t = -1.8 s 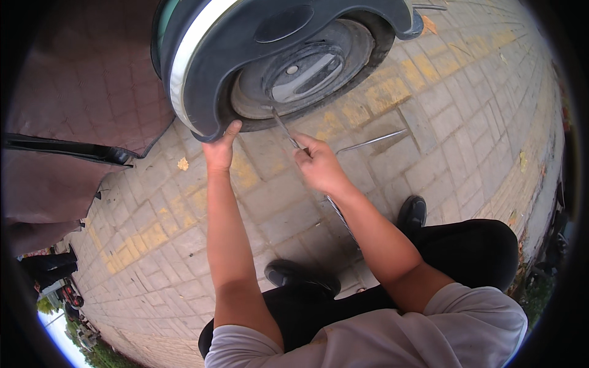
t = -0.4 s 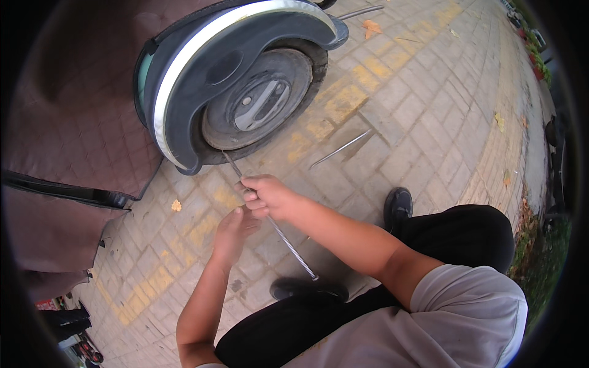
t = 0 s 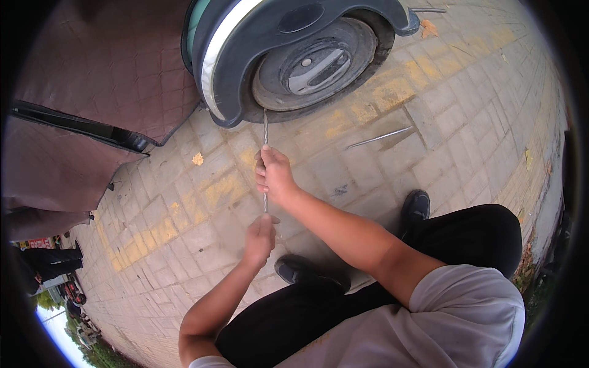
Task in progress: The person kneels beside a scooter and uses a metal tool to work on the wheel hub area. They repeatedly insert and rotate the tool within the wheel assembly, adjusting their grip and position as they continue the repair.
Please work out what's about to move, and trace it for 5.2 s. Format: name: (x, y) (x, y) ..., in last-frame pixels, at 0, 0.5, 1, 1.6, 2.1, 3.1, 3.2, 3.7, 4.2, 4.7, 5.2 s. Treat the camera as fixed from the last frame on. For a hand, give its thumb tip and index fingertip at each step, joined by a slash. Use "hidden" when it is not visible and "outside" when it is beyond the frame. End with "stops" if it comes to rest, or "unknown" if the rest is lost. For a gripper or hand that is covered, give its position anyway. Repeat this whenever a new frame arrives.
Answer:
long twisted steel tire lever: (266, 169) (262, 167) (246, 158) (277, 164) (268, 160) (234, 151) (231, 147) (226, 148) (223, 146) (221, 150) (227, 155)
shorter pointed steel tire lever: (380, 137) (380, 137) (380, 137) (380, 137) (380, 137) (380, 137) (379, 137) (364, 145) (278, 155) (249, 149) (245, 145)
left hand: (267, 215)/(279, 222) (259, 207)/(265, 218) (237, 198)/(239, 212) (273, 200)/(276, 215) (259, 191)/(258, 202) (230, 157)/(222, 168) (225, 155)/(219, 165) (221, 156)/(212, 166) (221, 151)/(212, 160) (222, 154)/(213, 164) (225, 160)/(214, 170)
right hand: (265, 145)/(258, 158) (262, 140)/(256, 154) (248, 137)/(239, 150) (278, 141)/(273, 155) (264, 139)/(260, 152) (342, 146)/(344, 142) (366, 147)/(369, 140) (359, 150)/(361, 144) (278, 144)/(274, 152) (258, 134)/(249, 140) (256, 131)/(249, 139)

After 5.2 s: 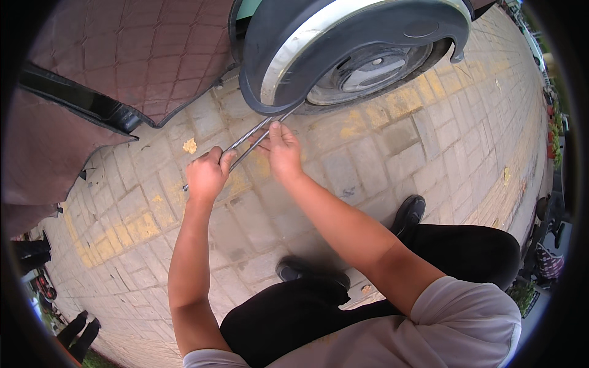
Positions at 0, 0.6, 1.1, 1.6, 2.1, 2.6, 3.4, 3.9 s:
long twisted steel tire lever: (235, 145) (225, 140) (225, 142) (233, 122) (235, 118) (227, 122) (227, 120) (224, 118)
shorter pointed steel tire lever: (264, 136) (306, 183) (285, 168) (283, 153) (279, 149) (271, 142) (269, 130) (278, 144)
left hand: (234, 151)/(217, 162) (222, 150)/(211, 160) (221, 151)/(207, 169) (220, 132)/(204, 144) (220, 131)/(204, 140) (217, 130)/(200, 139) (215, 130)/(197, 140) (214, 128)/(196, 136)
right hand: (275, 121)/(264, 129) (294, 167)/(287, 173) (276, 164)/(266, 164) (283, 143)/(270, 145) (281, 136)/(266, 140) (274, 131)/(259, 134) (268, 124)/(254, 127) (279, 137)/(263, 142)

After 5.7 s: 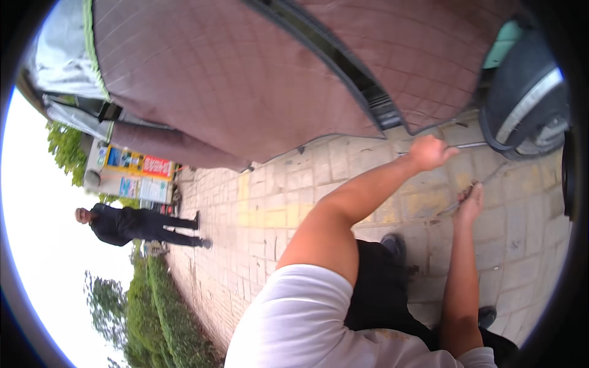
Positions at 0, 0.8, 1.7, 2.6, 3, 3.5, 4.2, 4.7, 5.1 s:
long twisted steel tire lever: (454, 147) (452, 156) (460, 167) (479, 204) (483, 195) (474, 179) (473, 173) (472, 167) (485, 194)
shorter pointed steel tire lever: (473, 190) (476, 175) (469, 164) (462, 138) (460, 133) stops
left hand: (454, 152)/(439, 154) (451, 159)/(433, 167) (446, 171)/(441, 181) (461, 144)/(440, 141) (462, 138)/(443, 133) stops
right hand: (473, 179)/(466, 180) (487, 166)/(476, 168) (458, 166)/(456, 169) (483, 196)/(469, 200) (495, 183)/(480, 194) (491, 169)/(474, 177) (494, 164)/(474, 172) (494, 160)/(473, 166) (501, 175)/(485, 194)

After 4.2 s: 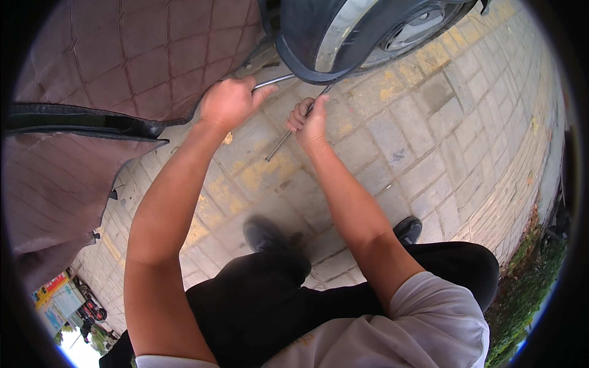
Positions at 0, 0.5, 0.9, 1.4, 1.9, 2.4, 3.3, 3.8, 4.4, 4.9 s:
long twisted steel tire lever: (305, 114) (300, 109) (332, 131) (346, 139) (370, 135) (297, 104) (296, 114) (301, 121) (328, 131) (290, 105)
shorter pointed steel tire lever: (264, 84) (264, 81) (264, 83) (265, 79) (267, 78) (271, 87) (288, 103) (269, 90) (265, 67) (260, 69)
left hand: (273, 89)/(246, 93) (273, 87)/(244, 91) (273, 88)/(245, 92) (272, 86)/(246, 88) (273, 85)/(249, 86) (278, 95)/(249, 101) (282, 120)/(270, 135) (277, 94)/(251, 106) (275, 73)/(249, 77) (265, 74)/(248, 76)
right hand: (329, 92)/(306, 113) (327, 88)/(301, 107) (344, 101)/(332, 131) (346, 119)/(339, 136) (364, 114)/(360, 131) (320, 88)/(300, 98) (313, 95)/(289, 111) (318, 98)/(298, 116) (339, 110)/(324, 122) (321, 82)/(292, 102)

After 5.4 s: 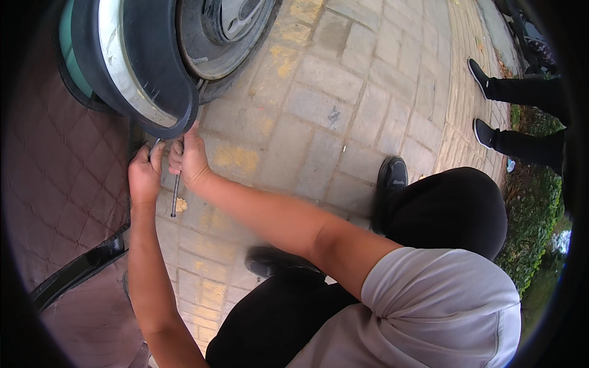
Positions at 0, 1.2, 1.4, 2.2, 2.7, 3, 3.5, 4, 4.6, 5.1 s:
long twisted steel tire lever: (184, 150) (227, 157) (197, 145) (244, 156) (265, 153) (261, 154) (239, 159) (183, 170) (245, 161) (273, 146)
shorter pointed steel tire lever: (156, 144) (157, 152) (156, 151) (161, 150) (187, 155) (221, 154) (170, 153) (160, 146) (164, 145) (168, 143)
left hand: (161, 144)/(154, 154) (162, 150)/(156, 160) (160, 149)/(155, 159) (165, 151)/(158, 165) (188, 169)/(192, 193) (228, 165)/(244, 189) (174, 161)/(167, 183) (162, 154)/(152, 175) (167, 153)/(157, 174) (169, 154)/(160, 173)
right hand: (199, 117)/(186, 150) (222, 118)/(227, 156) (206, 114)/(199, 149) (226, 110)/(241, 148) (229, 105)/(251, 137) (228, 105)/(247, 140) (222, 111)/(230, 147) (202, 116)/(187, 154) (227, 106)/(233, 143) (236, 96)/(257, 127)

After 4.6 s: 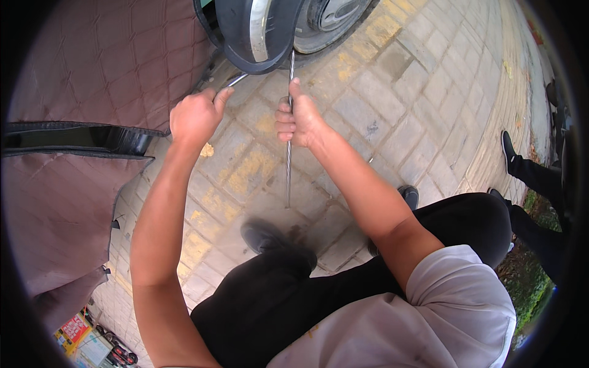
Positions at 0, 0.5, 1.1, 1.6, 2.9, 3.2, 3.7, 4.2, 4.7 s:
long twisted steel tire lever: (291, 128) (318, 125) (238, 121) (243, 118) (317, 122) (313, 127) (306, 129) (298, 130) (296, 130)
shorter pointed steel tire lever: (229, 84) (233, 84) (231, 83) (232, 80) (256, 99) (284, 112) (312, 128) (335, 75) (313, 75)
left hand: (230, 90)/(210, 106) (231, 92)/(212, 107) (229, 90)/(209, 104) (229, 88)/(209, 101) (253, 112)/(245, 131) (283, 125)/(282, 147) (320, 136)/(323, 157) (295, 139)/(305, 147) (298, 141)/(310, 151)
right hand: (295, 78)/(289, 108) (305, 74)/(313, 104) (277, 77)/(255, 101) (280, 75)/(256, 97) (305, 75)/(314, 105) (303, 76)/(309, 106) (304, 81)/(296, 100) (327, 63)/(322, 61) (306, 65)/(300, 52)

